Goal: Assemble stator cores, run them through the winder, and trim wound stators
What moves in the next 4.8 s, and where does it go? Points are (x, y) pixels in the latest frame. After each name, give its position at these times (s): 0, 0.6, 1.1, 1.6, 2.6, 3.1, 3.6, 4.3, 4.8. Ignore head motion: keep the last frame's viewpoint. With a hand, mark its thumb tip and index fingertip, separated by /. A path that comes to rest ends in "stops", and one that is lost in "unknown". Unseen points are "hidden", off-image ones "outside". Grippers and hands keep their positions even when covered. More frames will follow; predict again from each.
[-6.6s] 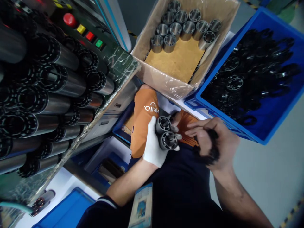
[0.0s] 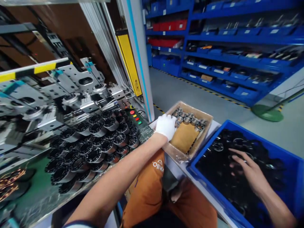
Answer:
pair of steel stator cores: hidden hidden (171, 175) (155, 196) (158, 192) (156, 184) (161, 187) (150, 189) hidden
handful of black plastic end caps: hidden hidden hidden (172, 198) (182, 207) (178, 210) (174, 205) (166, 207) hidden
left hand: (176, 128)/(173, 122) (186, 124)/(182, 118) (165, 155)/(181, 166) (146, 176)/(161, 173) (159, 174)/(166, 176) (149, 163)/(159, 164) (158, 165)/(167, 166) (139, 169)/(151, 165) unknown

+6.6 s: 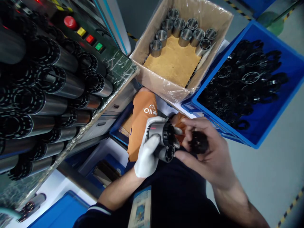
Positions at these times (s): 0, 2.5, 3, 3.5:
pair of steel stator cores: (161, 142) outside outside hidden
left hand: (159, 134)/(162, 124) outside outside unknown

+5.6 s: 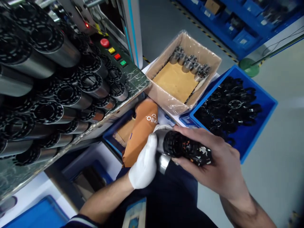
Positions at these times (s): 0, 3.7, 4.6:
right hand: (175, 152)/(176, 136) (179, 167)/(189, 142) (175, 160)/(176, 142)

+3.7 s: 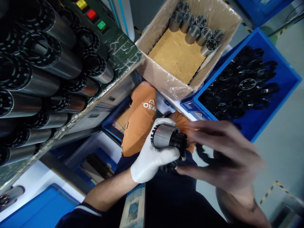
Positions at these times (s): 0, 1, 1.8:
pair of steel stator cores: (166, 144) (164, 146) (162, 135)
handful of black plastic end caps: (199, 149) (194, 149) (204, 154)
left hand: (176, 148)/(175, 127) (168, 141)/(173, 129) (149, 113)/(165, 115)
right hand: (179, 162)/(195, 135) (175, 154)/(177, 136) (185, 161)/(188, 135)

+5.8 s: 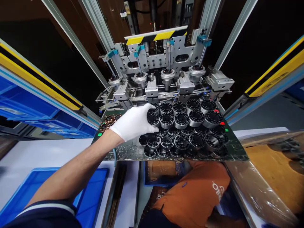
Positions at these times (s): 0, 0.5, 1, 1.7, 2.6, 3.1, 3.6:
pair of steel stator cores: hidden (285, 144) (298, 143) outside outside outside outside

